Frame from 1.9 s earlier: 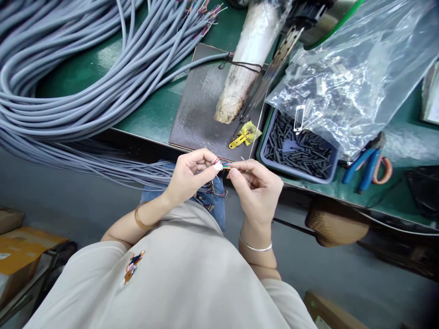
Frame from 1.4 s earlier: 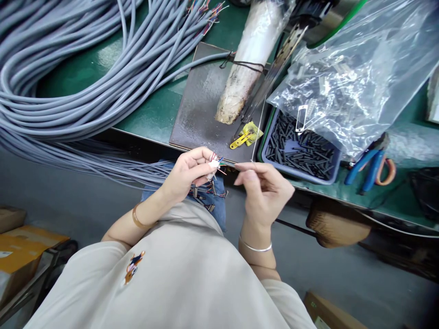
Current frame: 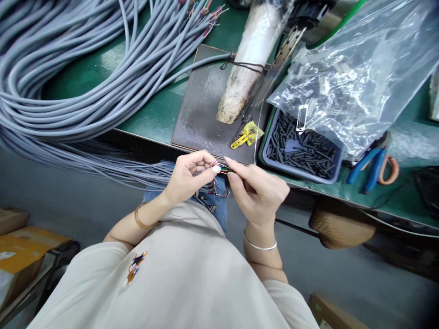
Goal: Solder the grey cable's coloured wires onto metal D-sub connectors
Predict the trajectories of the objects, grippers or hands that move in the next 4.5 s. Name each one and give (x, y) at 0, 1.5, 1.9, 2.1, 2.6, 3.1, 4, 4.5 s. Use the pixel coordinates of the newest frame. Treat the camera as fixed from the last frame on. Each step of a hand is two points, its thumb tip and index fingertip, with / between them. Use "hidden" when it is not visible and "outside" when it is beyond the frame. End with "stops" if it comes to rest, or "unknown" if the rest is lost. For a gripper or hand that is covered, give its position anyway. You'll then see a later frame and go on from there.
grey cable with coloured wires: (208, 170) (185, 161) (204, 161) (217, 167) (215, 158) (219, 152) (220, 164) (214, 157)
metal D-sub connector: (303, 118) (351, 129) (318, 148) (295, 161) (242, 152) (241, 145) (235, 162) (244, 157)
thin solder wire: (256, 149) hidden hidden (281, 128) (256, 128) (261, 119) (262, 132) (266, 127)
left hand: (229, 174)/(215, 173) (197, 160)/(186, 158) (216, 161)/(207, 162) (229, 167)/(222, 171) (228, 158)/(225, 163) (232, 150)/(229, 155) (242, 173)/(228, 173) (228, 159)/(221, 161)
right hand: (228, 171)/(221, 159) (333, 121)/(330, 126) unknown

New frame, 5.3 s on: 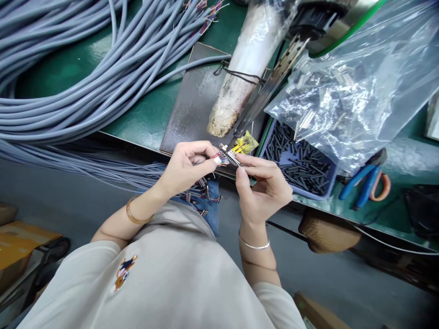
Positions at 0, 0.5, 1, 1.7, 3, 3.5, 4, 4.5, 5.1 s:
thin solder wire: (252, 133) (250, 134) (253, 131) (248, 137) (250, 139) (246, 140) (250, 137) (247, 140) hidden
right hand: (236, 168)/(237, 172) (235, 166)/(236, 170) (232, 165)/(236, 172) (230, 167)/(233, 172) (231, 170)/(235, 175) (229, 166)/(233, 172) (227, 168)/(231, 174) (230, 168)/(234, 172) (227, 163)/(233, 167)

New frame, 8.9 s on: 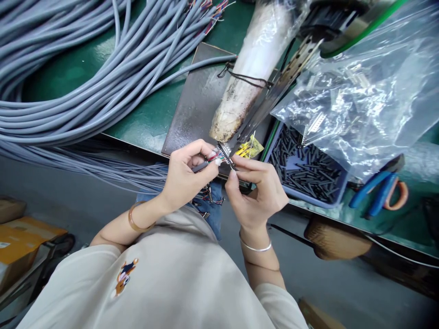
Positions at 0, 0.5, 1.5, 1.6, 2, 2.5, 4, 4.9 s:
grey cable with coloured wires: (203, 165) (204, 165) (207, 171) (205, 174) (195, 182) (186, 181) (206, 165) (206, 164)
metal D-sub connector: (226, 155) (226, 155) (227, 161) (227, 166) (221, 177) (208, 176) (231, 155) (228, 157)
thin solder wire: (252, 143) (248, 145) (252, 147) (251, 150) (269, 157) hidden hidden hidden
left hand: (221, 163)/(214, 167) (221, 164)/(214, 167) (222, 173)/(219, 168) (217, 177)/(219, 170) (200, 183)/(202, 180) (193, 180)/(185, 178) (223, 158)/(216, 164) (225, 161)/(212, 164)
right hand: (228, 171)/(232, 178) (230, 168)/(234, 174) (232, 173)/(234, 177) (236, 176)/(238, 178) (288, 198)/(323, 200) unknown

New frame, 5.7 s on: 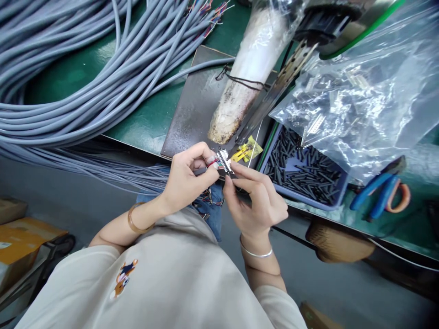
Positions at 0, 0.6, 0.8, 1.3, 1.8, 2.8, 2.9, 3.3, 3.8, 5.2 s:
grey cable with coloured wires: (204, 169) (192, 196) (189, 199) (194, 201) (192, 190) (190, 194) (190, 193) (199, 178) (203, 168) (204, 166)
metal D-sub connector: (225, 163) (226, 194) (225, 194) (223, 187) (218, 181) (215, 189) (215, 187) (221, 168) (226, 158) (226, 155)
thin solder wire: (254, 146) (250, 165) (249, 166) (253, 159) (252, 166) (250, 180) (250, 180) (257, 152) hidden hidden
left hand: (220, 169)/(209, 170) (213, 196)/(209, 187) (207, 201)/(203, 191) (217, 200)/(214, 201) (203, 191)/(201, 186) (203, 203)/(199, 205) (203, 203)/(200, 202) (223, 177)/(209, 176) (226, 164)/(213, 168) (217, 165)/(219, 168)
right hand: (225, 178)/(228, 185) (222, 199)/(227, 205) (224, 195)/(229, 202) (242, 185)/(244, 187) (272, 234)/(270, 220) (218, 205)/(219, 212) (218, 203)/(219, 211) (225, 183)/(226, 191) (231, 174)/(233, 180) (230, 169)/(232, 173)

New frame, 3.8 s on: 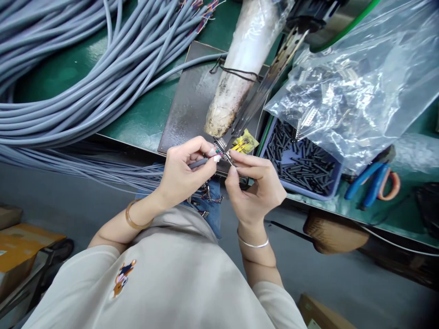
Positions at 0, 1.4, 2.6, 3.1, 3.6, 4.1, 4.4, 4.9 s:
grey cable with coloured wires: (200, 163) (202, 161) (192, 201) (197, 184) (204, 181) (201, 187) (198, 190) (196, 186)
metal D-sub connector: (224, 152) (223, 149) (223, 197) (225, 186) (225, 173) (227, 176) (224, 178) (219, 173)
thin solder wire: hidden hidden (283, 167) (271, 156) (260, 146) (250, 137) (257, 161) (253, 146)
small black heat-shrink sleeve: hidden hidden hidden hidden (231, 181) (215, 188) (216, 194) hidden
left hand: (224, 158)/(211, 163) (214, 159)/(216, 163) (203, 202)/(216, 208) (219, 189)/(213, 186) (223, 184)/(219, 181) (214, 195)/(217, 181) (211, 197)/(219, 184) (222, 193)/(219, 189)
right hand: (228, 168)/(231, 174) (227, 163)/(229, 167) (266, 188)/(262, 194) unknown

